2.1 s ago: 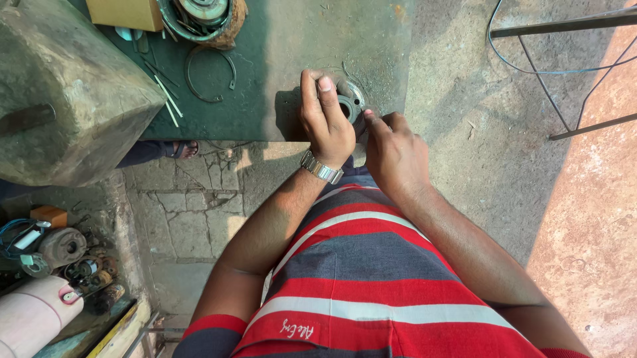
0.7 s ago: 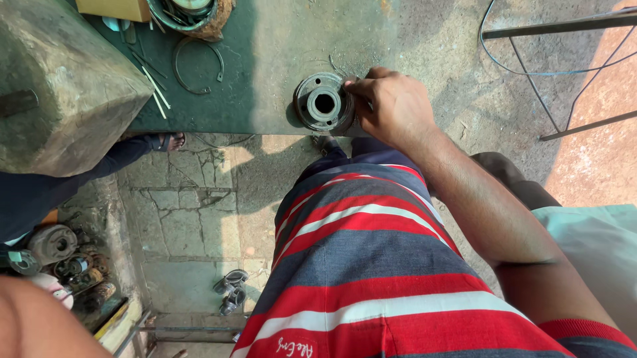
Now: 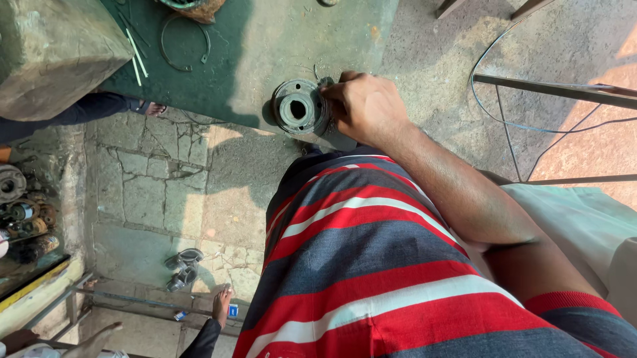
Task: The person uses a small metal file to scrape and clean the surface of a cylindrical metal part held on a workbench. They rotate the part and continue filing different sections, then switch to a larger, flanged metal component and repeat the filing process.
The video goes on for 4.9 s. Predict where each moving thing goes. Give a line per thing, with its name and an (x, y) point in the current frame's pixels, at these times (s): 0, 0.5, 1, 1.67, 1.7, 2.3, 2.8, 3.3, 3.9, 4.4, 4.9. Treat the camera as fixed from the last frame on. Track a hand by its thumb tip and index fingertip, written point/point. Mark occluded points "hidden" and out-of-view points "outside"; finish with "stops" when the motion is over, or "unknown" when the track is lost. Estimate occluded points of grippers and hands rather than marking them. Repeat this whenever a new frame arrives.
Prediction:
flanged cylindrical metal hub: (299, 107) (299, 107) (299, 107) (302, 109) (302, 108) (309, 107) (311, 107) (307, 103) (308, 102) (304, 101) (297, 102)
small flat metal file: (322, 88) (315, 80) (347, 38) (327, 93) (327, 93) (334, 92) (336, 90) (336, 96) (334, 89) (333, 93) (329, 97)
right hand: (335, 108)/(321, 93) (328, 97)/(315, 87) (361, 51)/(346, 36) (331, 109)/(334, 103) (331, 108)/(336, 105) (343, 118)/(338, 98) (345, 115)/(336, 99) (343, 117)/(333, 94) (338, 113)/(332, 100) (335, 112)/(330, 99) (333, 113)/(326, 103)

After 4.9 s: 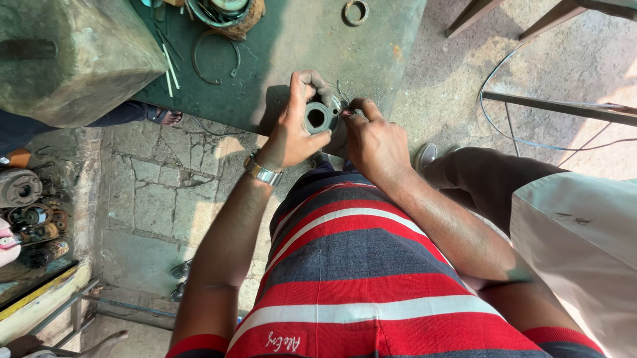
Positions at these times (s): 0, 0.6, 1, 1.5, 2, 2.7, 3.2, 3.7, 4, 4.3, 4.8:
small flat metal file: (347, 111) (350, 112) (349, 112) (350, 108) (351, 114) (346, 98) (345, 100) (344, 103) (338, 94) (335, 89) (411, 93)
left hand: (330, 129)/(320, 80) (335, 116)/(311, 96) (336, 119)/(314, 103) (336, 125)/(320, 97) (333, 126)/(324, 95) (326, 128)/(313, 79) (332, 123)/(311, 96) (331, 126)/(319, 99) (336, 121)/(319, 97) (332, 123)/(320, 98) (298, 94)/(291, 78)
right hand: (351, 126)/(344, 116) (352, 134)/(347, 117) (351, 133)/(345, 115) (351, 135)/(346, 111) (358, 133)/(344, 113) (347, 116)/(340, 102) (350, 121)/(341, 107) (353, 124)/(344, 109) (353, 118)/(337, 98) (344, 112)/(331, 98) (406, 99)/(404, 86)

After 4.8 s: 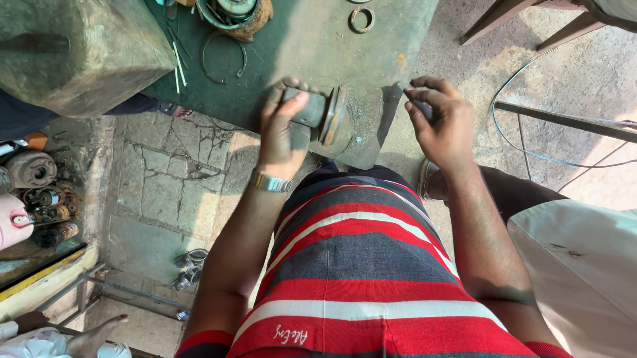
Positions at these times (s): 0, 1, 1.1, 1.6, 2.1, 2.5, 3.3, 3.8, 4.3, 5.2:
flanged cylindrical metal hub: (316, 111) (303, 111) (305, 114) (308, 112) (322, 119) (316, 108) (326, 113) (332, 116) stops
small flat metal file: (416, 101) (442, 189) (440, 187) (444, 152) (443, 176) (440, 162) (374, 134) (361, 143) (355, 138) (355, 137)
left hand: (302, 97)/(297, 81) (293, 96)/(281, 94) (299, 100)/(289, 98) (306, 109)/(284, 91) (336, 126)/(321, 108) (315, 125)/(312, 81) (325, 136)/(326, 91) (345, 135)/(332, 97) (340, 136)/(336, 99) (332, 138)/(332, 98)
right hand: (410, 107)/(409, 94) (427, 177)/(430, 173) (422, 173)/(425, 168) (428, 144)/(426, 137) (423, 175)/(427, 163) (418, 162)/(423, 149) (374, 145)/(369, 127) (357, 147)/(357, 131) (354, 140)/(353, 129) (350, 145)/(351, 134)

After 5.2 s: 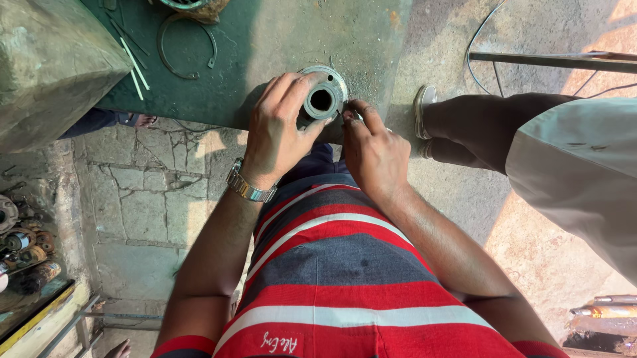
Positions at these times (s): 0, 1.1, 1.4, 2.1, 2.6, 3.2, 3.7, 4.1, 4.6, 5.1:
small flat metal file: (350, 114) (353, 110) (352, 108) (351, 114) (342, 104) (343, 103) (343, 105) (347, 112) stops
left hand: (327, 120)/(321, 75) (333, 122)/(331, 80) (335, 123)/(331, 82) (335, 120)/(322, 78) (330, 125)/(323, 81) (327, 128)/(329, 87) (325, 131)/(331, 88) stops

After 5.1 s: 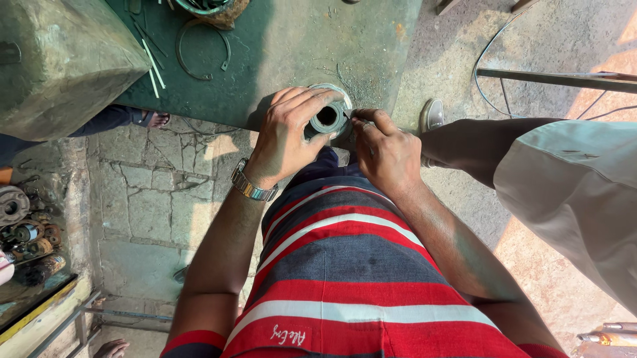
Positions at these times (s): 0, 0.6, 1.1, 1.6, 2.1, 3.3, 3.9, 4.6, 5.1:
small flat metal file: (351, 118) (350, 117) (350, 117) (350, 109) (347, 115) (350, 118) (345, 113) stops
left hand: (333, 135)/(339, 96) (337, 134)/(325, 94) (332, 132)/(335, 91) (338, 129)/(332, 88) (327, 133)/(338, 90) (336, 128)/(340, 84) (323, 127)/(331, 86) stops
right hand: (357, 133)/(352, 121) (354, 132)/(350, 119) (353, 130)/(352, 121) (353, 134)/(348, 117) (348, 126)/(345, 116) (350, 129)/(350, 124) (348, 135)/(342, 118) (347, 134)/(341, 113) (349, 127)/(339, 108)

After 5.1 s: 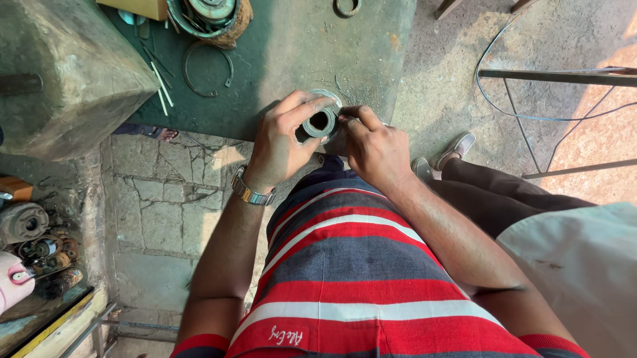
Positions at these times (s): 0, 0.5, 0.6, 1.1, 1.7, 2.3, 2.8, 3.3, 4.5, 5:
small flat metal file: (343, 117) (340, 110) (343, 118) (342, 115) (346, 116) (341, 121) (343, 131) (343, 122) (337, 113) (340, 115)
left hand: (324, 132)/(333, 98) (323, 134)/(333, 98) (322, 134)/(332, 98) (323, 132)/(333, 97) (334, 137)/(331, 97) (327, 138)/(324, 96) (335, 142)/(319, 107) (335, 143)/(322, 104) (322, 137)/(324, 97) (325, 135)/(328, 97)
right hand: (350, 135)/(340, 116) (348, 131)/(339, 116) (350, 133)/(340, 118) (350, 135)/(342, 122) (354, 133)/(346, 119) (347, 136)/(341, 124) (348, 147)/(345, 134) (346, 144)/(343, 126) (343, 137)/(339, 122) (346, 137)/(339, 120)

